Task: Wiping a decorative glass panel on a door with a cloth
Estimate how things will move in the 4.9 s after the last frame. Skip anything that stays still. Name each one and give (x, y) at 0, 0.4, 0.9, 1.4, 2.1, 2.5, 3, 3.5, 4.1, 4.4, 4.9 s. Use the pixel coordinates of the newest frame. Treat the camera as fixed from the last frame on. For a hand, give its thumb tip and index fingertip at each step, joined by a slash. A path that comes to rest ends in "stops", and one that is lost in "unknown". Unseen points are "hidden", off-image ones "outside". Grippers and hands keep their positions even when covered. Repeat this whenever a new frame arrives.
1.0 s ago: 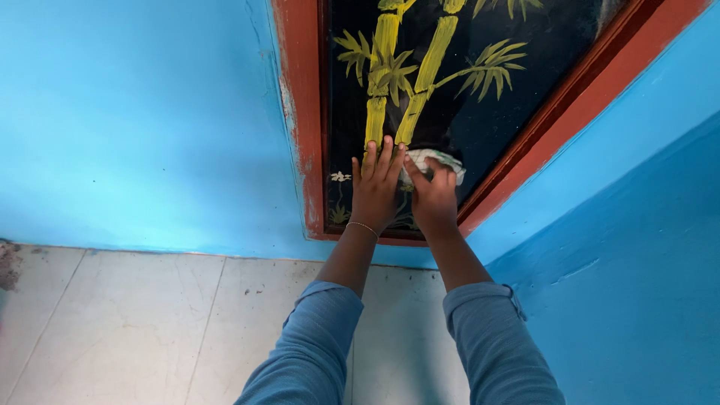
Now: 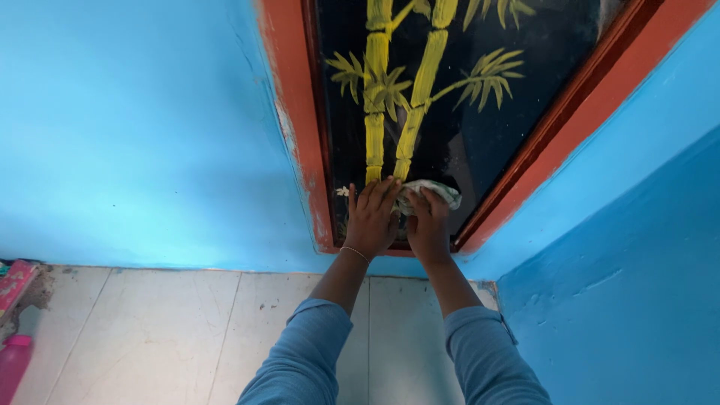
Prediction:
white checked cloth: (430, 196) (435, 169) (462, 57) (442, 79) (422, 162) (418, 182) (417, 195) (426, 140) (418, 25) (400, 38) (383, 147)
left hand: (394, 211)/(401, 181) (390, 200)/(392, 164) (389, 120)/(397, 71) (389, 138)/(386, 89) (376, 199)/(382, 167) (371, 209)/(379, 187) (374, 210)/(377, 193) (383, 184)/(375, 139) (345, 78)/(354, 28) (339, 88)/(342, 41) (347, 188)/(340, 157)
right hand: (414, 212)/(408, 190) (415, 192)/(399, 175) (432, 89)/(425, 53) (408, 99)/(389, 69) (397, 172)/(381, 159) (394, 197)/(379, 182) (398, 208)/(383, 194) (404, 155)/(382, 142) (385, 66)/(360, 5) (355, 67)/(345, 18) (354, 159)/(335, 142)

